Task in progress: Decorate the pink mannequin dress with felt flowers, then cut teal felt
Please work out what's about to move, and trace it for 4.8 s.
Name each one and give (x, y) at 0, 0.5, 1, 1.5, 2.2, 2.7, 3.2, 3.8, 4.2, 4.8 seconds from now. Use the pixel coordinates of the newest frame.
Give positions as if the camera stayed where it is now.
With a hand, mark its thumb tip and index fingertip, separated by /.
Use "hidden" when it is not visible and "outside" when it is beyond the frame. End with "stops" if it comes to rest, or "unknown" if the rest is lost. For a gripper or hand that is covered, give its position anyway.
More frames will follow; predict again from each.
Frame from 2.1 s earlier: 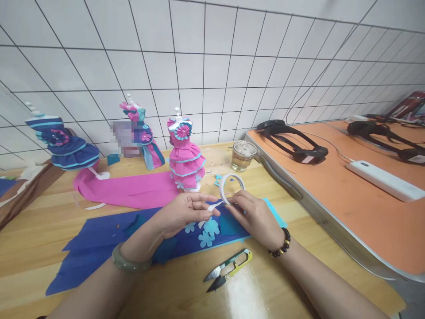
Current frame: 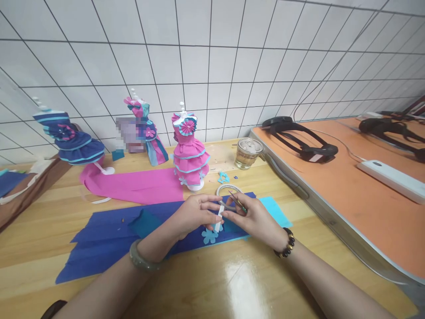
yellow thread snips: (238, 204) (237, 204) (234, 210) (235, 211) (234, 197) (233, 207) (232, 209) (230, 241) (228, 266) (237, 268)
left hand: (226, 221)/(224, 201) (229, 224)/(227, 209) (227, 224)/(222, 201) (230, 224)/(228, 217) (228, 225)/(228, 208) (228, 227)/(229, 207) (229, 233)/(232, 210) (221, 222)/(218, 188) (207, 211)/(214, 188) (198, 203)/(212, 184)
right hand: (224, 213)/(227, 208) (226, 207)/(227, 208) (224, 213)/(224, 216) (224, 211)/(226, 218) (234, 197)/(229, 202) (236, 208)/(241, 217) (229, 212)/(238, 220) (235, 206)/(239, 212) (228, 257)/(229, 267) (221, 252)/(226, 258)

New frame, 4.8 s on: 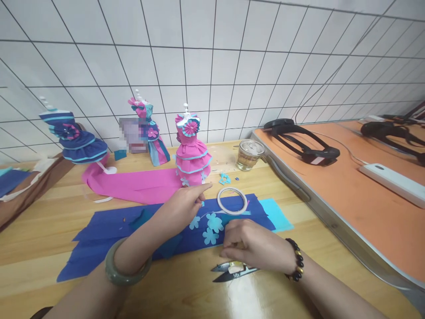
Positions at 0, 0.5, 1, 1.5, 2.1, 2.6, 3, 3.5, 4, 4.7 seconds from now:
left hand: (199, 203)/(213, 184) (222, 223)/(228, 207) (225, 227)/(233, 213) (226, 216)/(232, 208) (225, 204)/(235, 213) (222, 195)/(233, 202) (223, 198)/(234, 208) (236, 210)/(241, 237) (235, 212)/(241, 238) (226, 200)/(240, 235)
right hand: (222, 253)/(227, 259) (233, 216)/(231, 205) (233, 215)/(227, 209) (237, 219)/(227, 215) (237, 215)/(225, 203) (239, 212)/(227, 200) (238, 211)/(230, 198) (226, 220)/(230, 230) (227, 224)/(226, 228) (228, 225)/(224, 219)

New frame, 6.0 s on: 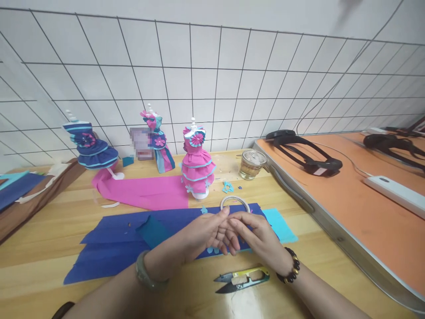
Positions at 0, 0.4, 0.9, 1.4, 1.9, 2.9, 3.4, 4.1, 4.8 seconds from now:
left hand: (226, 202)/(238, 242) (222, 197)/(236, 233) (216, 196)/(232, 225) (204, 187)/(208, 190) (195, 181)/(188, 187) (191, 181)/(191, 185) (192, 181)/(190, 190) (193, 181)/(191, 188) (194, 178)/(192, 186)
right hand: (230, 221)/(225, 228) (229, 222)/(222, 226) (238, 227)/(228, 220) (240, 219)/(233, 214) (229, 212)/(221, 214) (199, 177)/(197, 174) (198, 184)/(193, 177) (202, 184)/(193, 176) (201, 184)/(189, 176)

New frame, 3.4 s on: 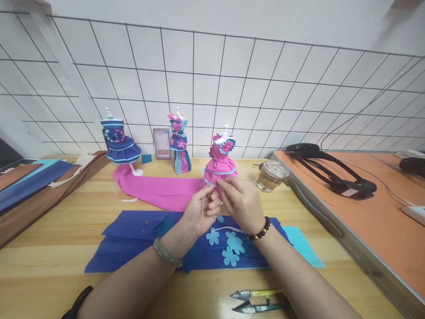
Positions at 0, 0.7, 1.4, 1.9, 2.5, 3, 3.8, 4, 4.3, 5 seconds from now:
light blue felt flower: (236, 245) (236, 245) (236, 245) (236, 245) (236, 245) (236, 245) (236, 245) (236, 245) (237, 242) (250, 223)
left hand: (213, 186)/(213, 195) (214, 187)/(213, 194) (219, 184)/(214, 191) (216, 182)/(215, 191) (217, 183)/(213, 191) (215, 182)/(213, 189) (214, 184)/(209, 191) (216, 185)/(210, 192) (217, 187)/(211, 193) (245, 208)/(242, 215)
right hand: (221, 190)/(215, 182) (225, 191)/(216, 181) (225, 191)/(213, 181) (225, 186)/(219, 179) (224, 188)/(216, 182) (226, 185)/(219, 179) (238, 251)/(235, 244) (242, 259)/(240, 252) (242, 245)/(241, 256) (259, 219)/(261, 232)

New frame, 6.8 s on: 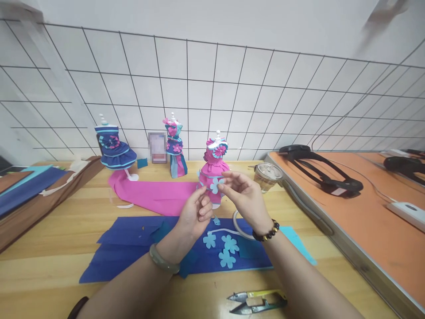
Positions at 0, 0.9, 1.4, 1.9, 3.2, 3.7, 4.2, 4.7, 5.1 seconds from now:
left hand: (207, 187)/(204, 196) (207, 189)/(205, 198) (206, 188)/(206, 197) (206, 187)/(203, 197) (205, 187)/(203, 197) (208, 191)/(203, 199) (215, 196)/(210, 204) (227, 207)/(226, 201) (227, 207)/(226, 201)
right hand: (220, 185)/(221, 175) (213, 183)/(218, 172) (213, 184)/(221, 173) (224, 191)/(216, 182) (221, 197)/(209, 184) (236, 181)/(230, 173) (248, 151)/(245, 142) (216, 129)/(216, 143) (217, 132)/(216, 140)

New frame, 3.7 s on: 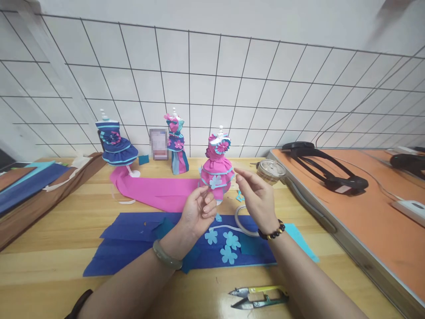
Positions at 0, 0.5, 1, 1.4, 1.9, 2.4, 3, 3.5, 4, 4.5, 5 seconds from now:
light blue felt flower: (232, 240) (232, 240) (232, 240) (232, 240) (232, 240) (232, 240) (232, 240) (232, 240) (232, 240) (234, 238) (242, 229)
left hand: (210, 188)/(205, 195) (217, 192)/(212, 201) (229, 203)/(228, 197) (229, 204)/(228, 198) (227, 201)/(220, 203) (220, 193)/(213, 197) (215, 192)/(212, 190) (205, 186)/(201, 190) (205, 188)/(204, 193) (213, 191)/(210, 198) (252, 239)/(250, 229)
right hand: (239, 177)/(233, 169) (251, 146)/(248, 138) (219, 124)/(219, 138) (220, 127)/(219, 135) (223, 128)/(223, 134) (227, 127)/(226, 128) (232, 127)/(226, 126) (246, 127)/(241, 120) (242, 243)/(233, 230) (242, 239)/(232, 225) (255, 229)/(252, 211)

